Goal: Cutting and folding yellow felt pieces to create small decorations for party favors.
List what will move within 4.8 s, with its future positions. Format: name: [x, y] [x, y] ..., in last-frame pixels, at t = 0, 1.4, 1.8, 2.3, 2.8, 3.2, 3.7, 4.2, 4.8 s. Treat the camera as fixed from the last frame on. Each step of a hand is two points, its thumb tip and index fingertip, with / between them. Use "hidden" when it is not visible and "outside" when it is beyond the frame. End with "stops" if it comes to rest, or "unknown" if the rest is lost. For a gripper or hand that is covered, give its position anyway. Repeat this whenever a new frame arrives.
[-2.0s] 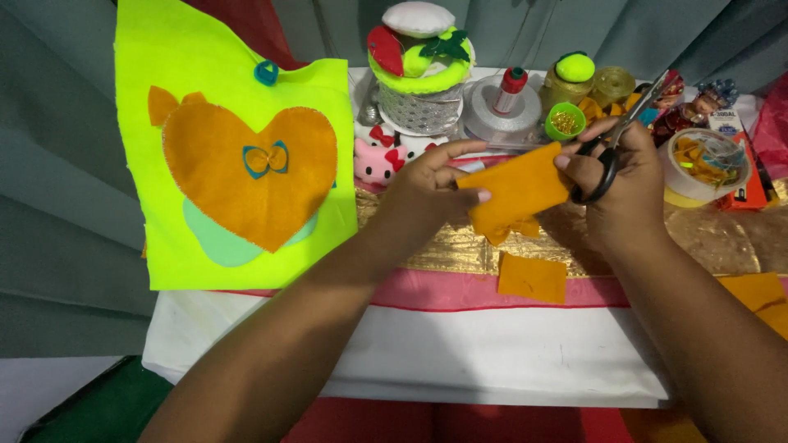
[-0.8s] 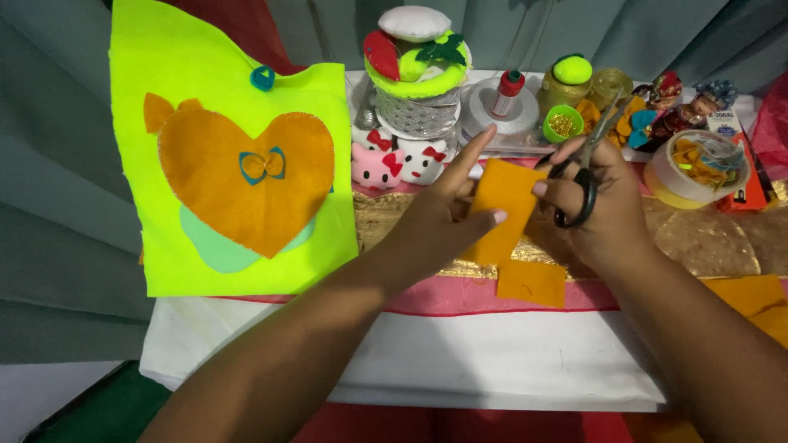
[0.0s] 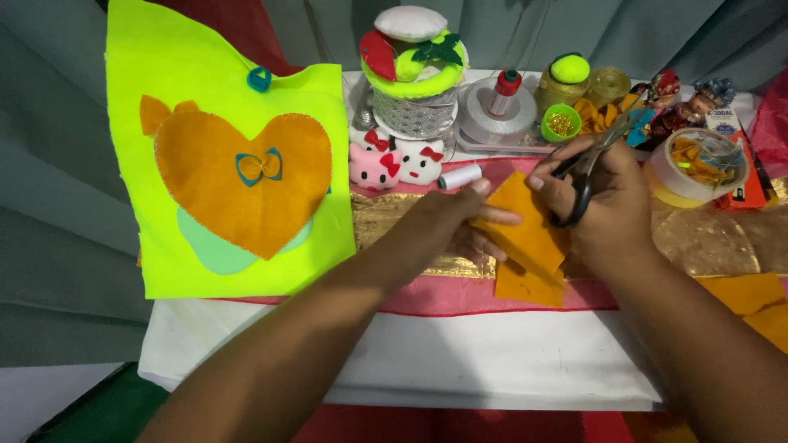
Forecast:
large yellow-orange felt square: [522, 225] [467, 256] [463, 263] [461, 263] [449, 261] [427, 267] [409, 274] [405, 277] [405, 281]
black-handled scissors: [586, 164] [524, 219] [518, 229] [516, 228] [514, 227] [509, 236] [508, 245] [508, 246] [512, 254]
left hand: [489, 183]/[519, 221] [474, 207]/[478, 217] [481, 211]/[490, 214] [480, 212]/[493, 218] [468, 220]/[478, 227] [460, 226]/[462, 225] [453, 235]/[455, 228] [448, 237]/[455, 231] [453, 239]/[458, 234]
right hand: [535, 177]/[559, 158] [508, 253]/[513, 236] [509, 253]/[503, 236] [506, 251]/[502, 235] [495, 255]/[502, 231] [498, 269]/[495, 239] [504, 274]/[490, 240] [505, 279]/[492, 244] [508, 295]/[499, 257]

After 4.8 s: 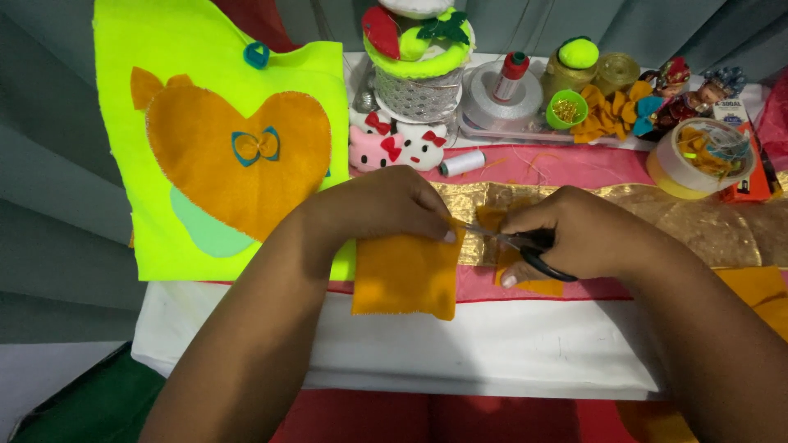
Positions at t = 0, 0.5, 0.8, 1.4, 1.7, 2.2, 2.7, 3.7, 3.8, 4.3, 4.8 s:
large yellow-orange felt square: [406, 267] [408, 272] [408, 272] [410, 269] [462, 232] [469, 234] [467, 236] [445, 238] [439, 241] [418, 246] [423, 247]
black-handled scissors: [515, 242] [512, 242] [513, 242] [515, 231] [555, 168] [523, 204] [519, 202] [519, 206] [517, 207] [513, 221] [515, 227]
left hand: [456, 225]/[461, 221] [457, 234]/[457, 237] [457, 237]/[453, 242] [455, 229]/[457, 234] [474, 180]/[467, 199] [480, 175]/[487, 178] [479, 178]/[492, 179] [476, 189]/[489, 186] [467, 191]/[482, 190] [461, 199]/[472, 199] [465, 202]/[475, 202]
right hand: [510, 283]/[502, 246] [507, 282]/[500, 249] [506, 281]/[501, 249] [502, 268]/[494, 232] [516, 192]/[530, 172] [500, 242]/[510, 205] [494, 235]/[510, 206] [497, 235]/[504, 208] [500, 238]/[506, 210] [498, 246]/[501, 221] [504, 256]/[502, 223]

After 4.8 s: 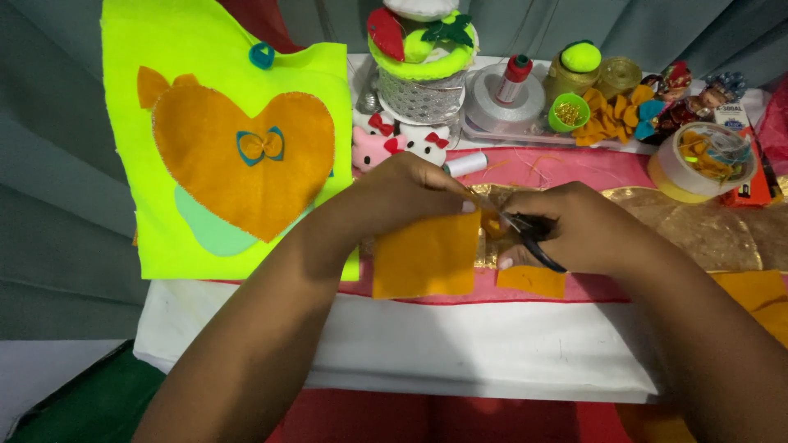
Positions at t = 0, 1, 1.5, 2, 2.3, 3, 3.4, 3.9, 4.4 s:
large yellow-orange felt square: [426, 249] [510, 215] [501, 177] [497, 186] [493, 199] [479, 217] [479, 214] [476, 213] [482, 219]
black-handled scissors: [517, 229] [588, 144] [623, 131] [593, 142] [583, 153] [571, 212] [563, 208] stops
left hand: [468, 203]/[478, 204] [502, 200]/[505, 197] [476, 161]/[489, 152] [459, 145]/[486, 151] [495, 180]/[484, 168] [486, 189]/[479, 188] [490, 183]/[482, 183] [483, 183]/[476, 184] [485, 192]/[484, 190]
right hand: [506, 258]/[504, 225] [540, 173]/[553, 151] [569, 141]/[588, 124] [547, 167]/[561, 145] [535, 180]/[550, 159] [550, 251]/[554, 223] [545, 245]/[545, 219] [543, 242]/[545, 222] [543, 247]/[538, 224]

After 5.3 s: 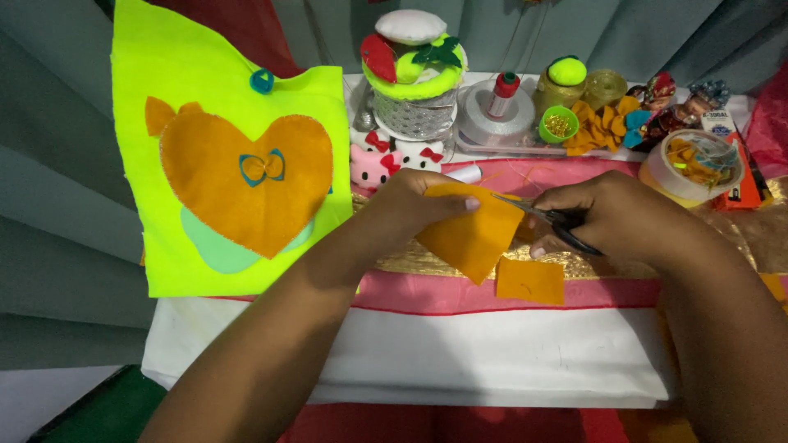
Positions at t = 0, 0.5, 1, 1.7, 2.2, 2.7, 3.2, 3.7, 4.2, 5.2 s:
large yellow-orange felt square: [474, 230] [473, 231] [478, 238] [481, 239] [482, 240] [482, 238] [481, 237] [487, 247] [487, 248] [489, 255]
black-handled scissors: [549, 219] [551, 222] [544, 223] [541, 221] [545, 226] [546, 223] [544, 220] [543, 225] [543, 225] [539, 236]
left hand: [479, 201]/[476, 200] [479, 202]/[477, 203] [485, 210]/[487, 209] [486, 211]/[489, 213] [487, 211]/[490, 209] [488, 209]/[488, 211] [486, 206]/[488, 212] [495, 216]/[498, 223] [495, 219]/[494, 228] [498, 233]/[501, 236]
right hand: [548, 236]/[530, 225] [539, 256]/[535, 226] [527, 259]/[525, 232] [525, 261]/[524, 234] [526, 265]/[529, 241] [529, 261]/[528, 234] [530, 258]/[536, 234] [526, 268]/[527, 234] [529, 266]/[522, 230] [524, 274]/[525, 237]

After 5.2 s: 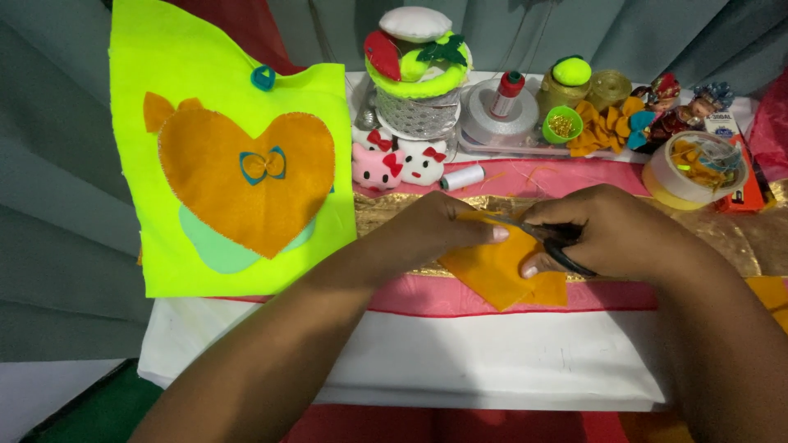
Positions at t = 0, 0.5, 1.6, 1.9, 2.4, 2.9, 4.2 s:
large yellow-orange felt square: [494, 258] [494, 258] [493, 259] [492, 259] [492, 258] [484, 223] [481, 197]
black-handled scissors: [544, 239] [540, 237] [538, 237] [537, 237] [546, 231] [587, 194] [552, 199]
left hand: [505, 236]/[506, 238] [506, 236]/[508, 239] [507, 240]/[506, 243] [507, 240]/[507, 243] [506, 236]/[502, 242] [480, 182]/[503, 168] [473, 184]/[475, 181]
right hand: [528, 277]/[529, 239] [526, 273]/[533, 248] [524, 272]/[521, 236] [523, 271]/[532, 242] [523, 264]/[520, 225] [552, 207]/[541, 178] [518, 216]/[533, 205]

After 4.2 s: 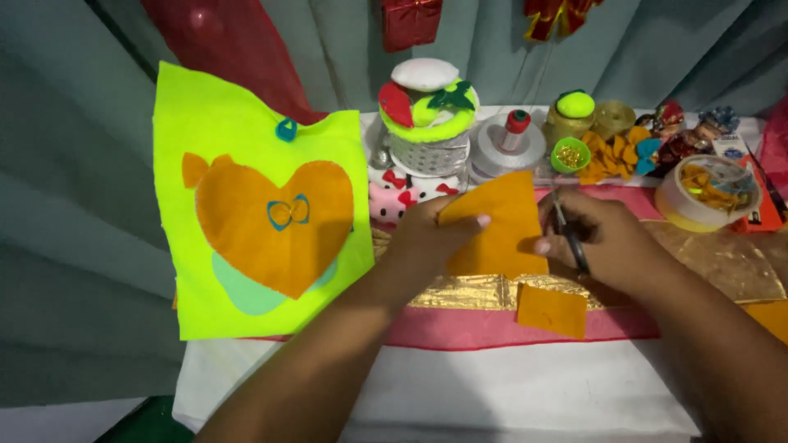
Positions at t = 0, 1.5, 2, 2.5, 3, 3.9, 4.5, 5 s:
large yellow-orange felt square: [495, 229] [496, 230] [496, 232] [495, 232] [487, 228] [477, 230] [484, 239] [476, 244]
left hand: [487, 218]/[488, 213] [504, 227]/[488, 207] [507, 226]/[491, 207] [509, 228]/[492, 208] [504, 225]/[489, 201] [485, 227]/[480, 205] [484, 236]/[475, 208] [477, 232]/[479, 221]
right hand: [532, 245]/[546, 233] [518, 247]/[534, 238] [516, 250]/[541, 242] [514, 256]/[533, 248] [517, 245]/[529, 234] [525, 255]/[529, 232] [524, 262]/[529, 239] [535, 271]/[533, 251]

